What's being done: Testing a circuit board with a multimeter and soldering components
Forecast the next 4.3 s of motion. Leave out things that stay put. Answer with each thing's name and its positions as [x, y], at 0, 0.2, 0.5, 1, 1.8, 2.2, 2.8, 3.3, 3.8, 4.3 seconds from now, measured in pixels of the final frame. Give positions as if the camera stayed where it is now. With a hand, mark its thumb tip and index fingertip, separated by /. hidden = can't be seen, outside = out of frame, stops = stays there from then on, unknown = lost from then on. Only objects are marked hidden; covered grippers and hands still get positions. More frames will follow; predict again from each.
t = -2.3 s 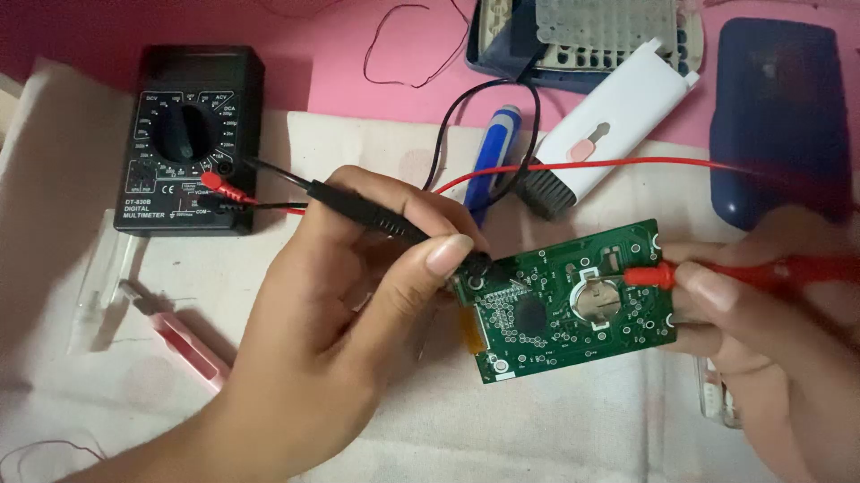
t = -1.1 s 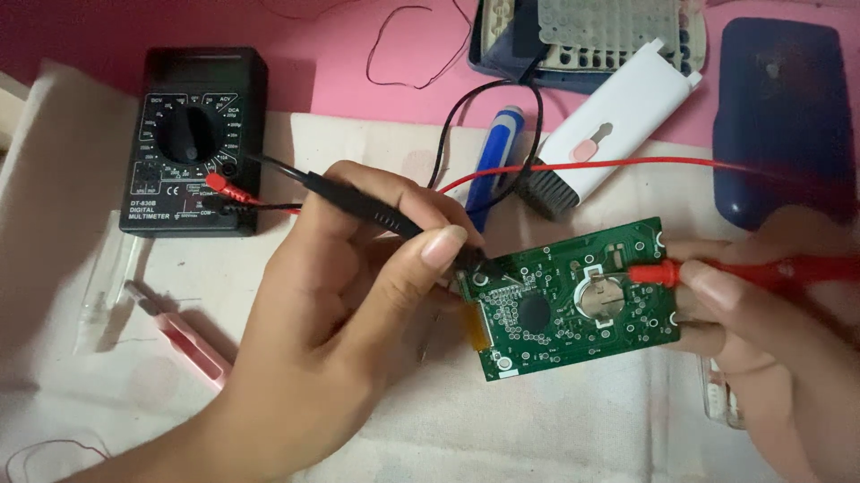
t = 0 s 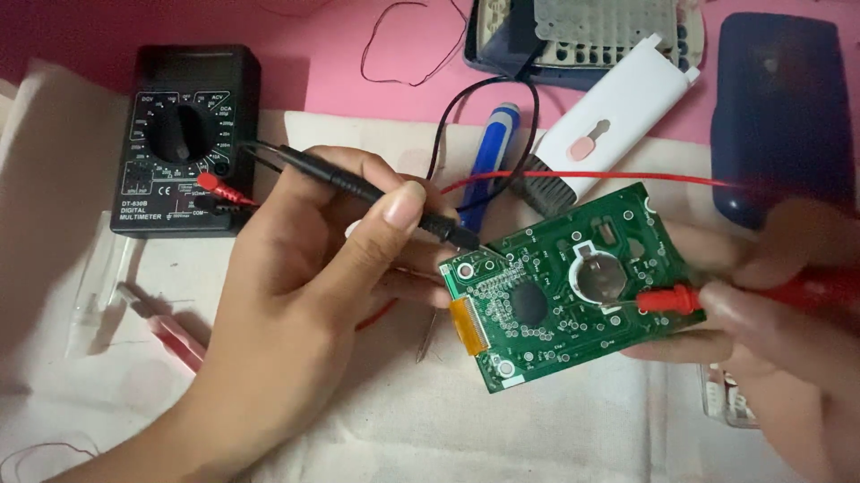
green circuit board: [570, 288] [568, 285] [566, 281] [576, 269] stops
black multimeter probe: [376, 196] [375, 197] [377, 197] [403, 230] [404, 240] stops
red multimeter probe: [752, 294] [746, 297] [743, 288] [746, 279] [743, 287] stops
left hand: [407, 203]/[401, 198] [407, 204]/[401, 196] [406, 204]/[404, 205] [446, 246]/[444, 237] [467, 261]/[464, 258] stops
right hand: [730, 291]/[716, 265] [728, 282]/[687, 269] [719, 279]/[677, 270] [761, 356]/[711, 277] [711, 292]/[718, 261] [712, 294]/[720, 257] [738, 342]/[692, 271] [705, 285]/[709, 255] [712, 283]/[706, 251] [710, 281]/[703, 278]

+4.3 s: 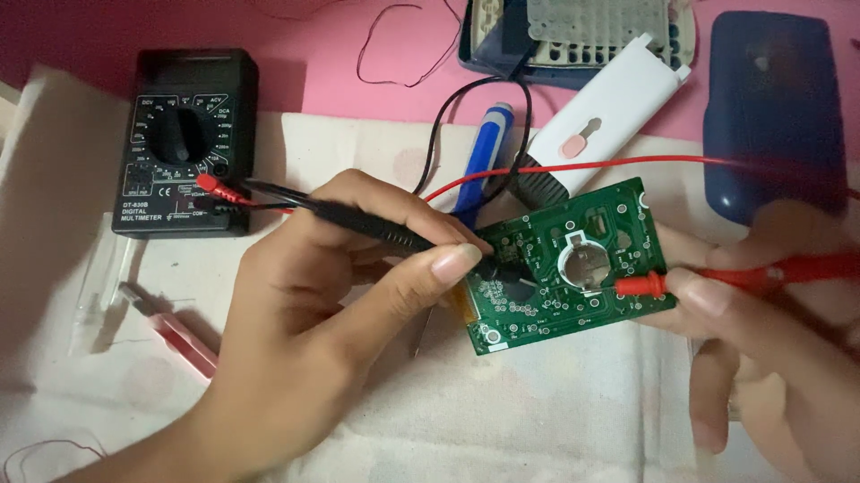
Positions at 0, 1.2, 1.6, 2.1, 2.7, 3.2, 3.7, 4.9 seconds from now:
green circuit board: [566, 267] [575, 274] [568, 346] [626, 391] [512, 330] stops
black multimeter probe: [403, 237] [375, 148] [418, 124] [427, 244] stops
red multimeter probe: [726, 279] [794, 240] [722, 263] [679, 280] [587, 292] [559, 314] stops
black digital multimeter: [187, 142] [187, 142] [187, 142] [187, 142] [176, 144] [154, 162] [176, 157] [205, 141]
left hand: [461, 260]/[457, 250] [405, 177]/[377, 102] [415, 223]/[464, 150] [277, 214]/[313, 181] [92, 156]/[160, 136] [76, 107]/[113, 117] [134, 98]/[160, 126] [168, 134]/[173, 163]
right hand: [699, 277]/[693, 275] [738, 267]/[747, 260] [685, 276]/[657, 270] [636, 285]/[593, 258] [592, 424]/[599, 366] [184, 300]/[133, 11] [191, 285]/outside [224, 255]/outside

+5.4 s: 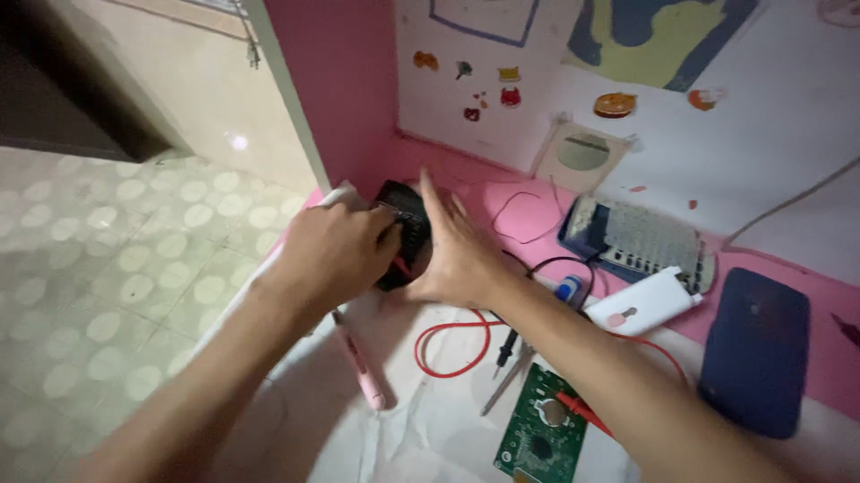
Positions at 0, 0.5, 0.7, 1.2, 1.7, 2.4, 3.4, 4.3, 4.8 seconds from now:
black multimeter probe: [508, 349] [508, 349] [508, 349] [508, 349] [508, 349] [508, 349] [508, 349] [486, 259] [325, 132]
red multimeter probe: [580, 409] [580, 409] [580, 409] [580, 409] [580, 409] [580, 409] [580, 409] [589, 385] [447, 178]
left hand: [395, 227]/[375, 243] [399, 228]/[375, 234] [398, 224]/[371, 230] [389, 233]/[372, 247] [399, 230]/[380, 217] [413, 233]/[391, 213] [457, 317]/[455, 281] [487, 283]/[506, 251] [359, 136]/[358, 118]
right hand: [390, 303]/[429, 168] [386, 302]/[424, 168] [386, 301]/[421, 166] [376, 307]/[416, 171] [379, 301]/[410, 172] [397, 303]/[423, 166] [620, 390]/[620, 338] [729, 336]/[710, 282] [506, 353]/[512, 295]

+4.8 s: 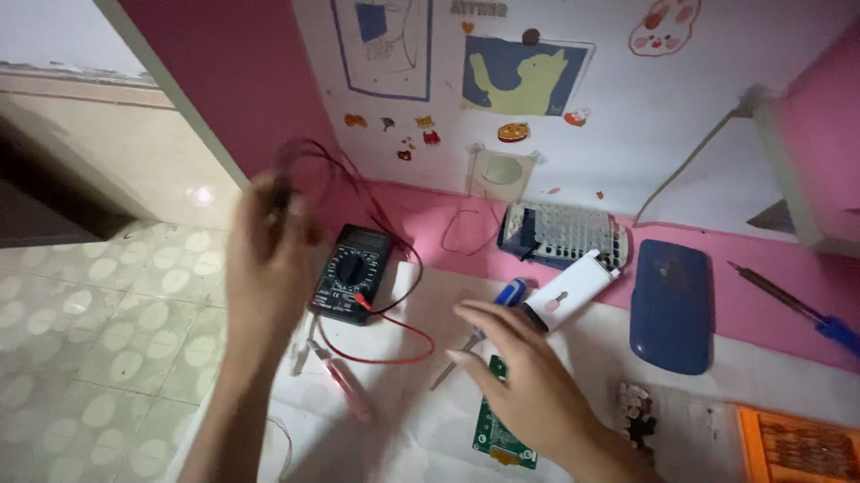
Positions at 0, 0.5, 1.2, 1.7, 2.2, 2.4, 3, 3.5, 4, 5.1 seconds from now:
green circuit board: [497, 423] [497, 423] [497, 423] [497, 423] [497, 423] [497, 423] [497, 423] [497, 423] [497, 423] [508, 398]
black multimeter probe: [277, 208] [271, 244] [265, 182] [340, 239] [337, 254] stops
red multimeter probe: [383, 221] [379, 218] [389, 239] [423, 242] stops
black digital multimeter: [352, 274] [352, 274] [352, 274] [365, 255] [358, 263] stops
blue-handled soldering iron: [817, 319] [817, 319] [817, 319] [817, 319] [817, 319] [817, 319] [804, 321] outside [779, 332] [664, 355]
left hand: [304, 206]/[301, 191] [286, 234]/[278, 225] [276, 175]/[268, 148] [356, 254]/[339, 213] [498, 254]/[504, 232] [535, 286]/[542, 264] [527, 316]/[535, 299] [504, 303]/[511, 286] [496, 374]/[509, 333] [487, 456]/[527, 357]
right hand: [454, 350]/[454, 303] [377, 408]/[373, 353] [353, 305]/[349, 288] [402, 251]/[397, 239] [747, 349]/[733, 330] outside [825, 325]/[781, 326] outside [855, 320]/[769, 311] [682, 331]/[680, 350]

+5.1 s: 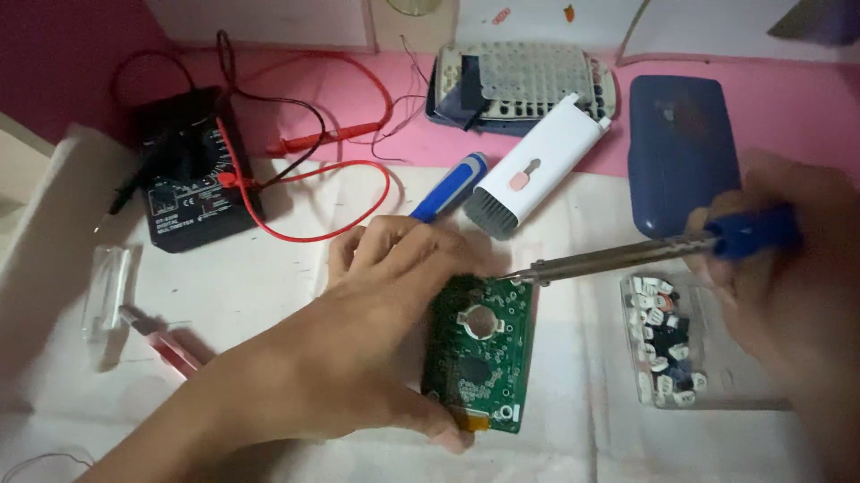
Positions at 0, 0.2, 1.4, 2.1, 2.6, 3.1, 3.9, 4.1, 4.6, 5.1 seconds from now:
green circuit board: [480, 353] [483, 334] [488, 343] stops
blue-handled soldering iron: [715, 239] [721, 255] [733, 253] [720, 257] [713, 259] [726, 265] [722, 266] [728, 266] [711, 258] [705, 276]
thin solder wire: hidden hidden hidden hidden hidden [410, 115] [415, 56] [417, 35] [436, 169] [456, 315]
left hand: [456, 458]/[503, 282] [483, 447]/[499, 263] [462, 457]/[474, 267] [94, 18]/[101, 23] [337, 149]/[350, 142] [361, 143]/[381, 144] [407, 76]/[398, 54] [397, 52]/[405, 21] [407, 310]/[423, 309] [431, 333]/[432, 321]
right hand: [750, 193]/[751, 224] [763, 213]/[762, 205] [707, 272]/[760, 203] unknown

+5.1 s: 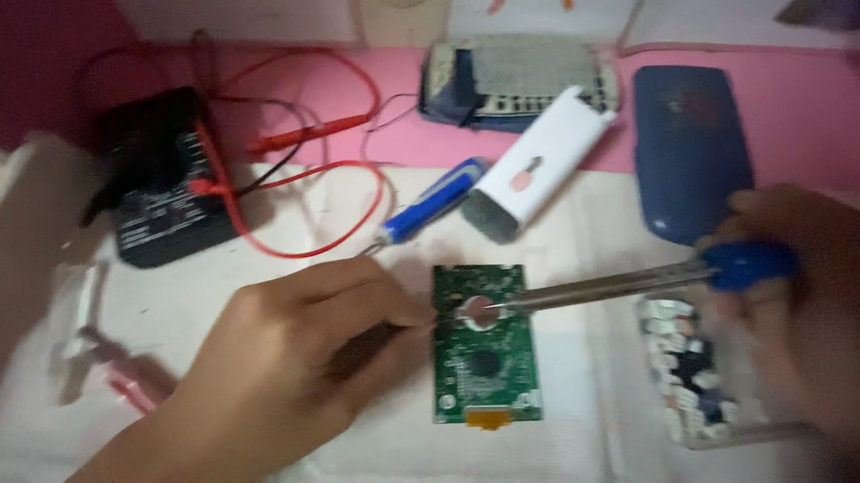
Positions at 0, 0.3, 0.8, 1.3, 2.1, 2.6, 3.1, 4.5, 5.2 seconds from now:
blue-handled soldering iron: [708, 268] [694, 267] [743, 353] [704, 355] [718, 235] [705, 243] [703, 261] [685, 279] [680, 289]
thin solder wire: [450, 318] [453, 324] [418, 215] [428, 215] [460, 311] [459, 312] [454, 316] [436, 348] [437, 353]
left hand: [424, 338]/[424, 325] [432, 335]/[431, 333] [399, 225]/[388, 258] [399, 235]/[398, 246] [439, 317]/[437, 324] [435, 320]/[439, 324] [433, 318]/[427, 334] [411, 351]/[411, 364] [414, 352]/[412, 364]
right hand: [755, 250]/[746, 216] [727, 204]/[737, 230] [784, 344]/[772, 348] [726, 398]/[709, 370] [779, 180]/[726, 217] [761, 187]/[729, 210] [761, 240]/[749, 204] [727, 257]/[716, 225] [716, 252]/[717, 267]

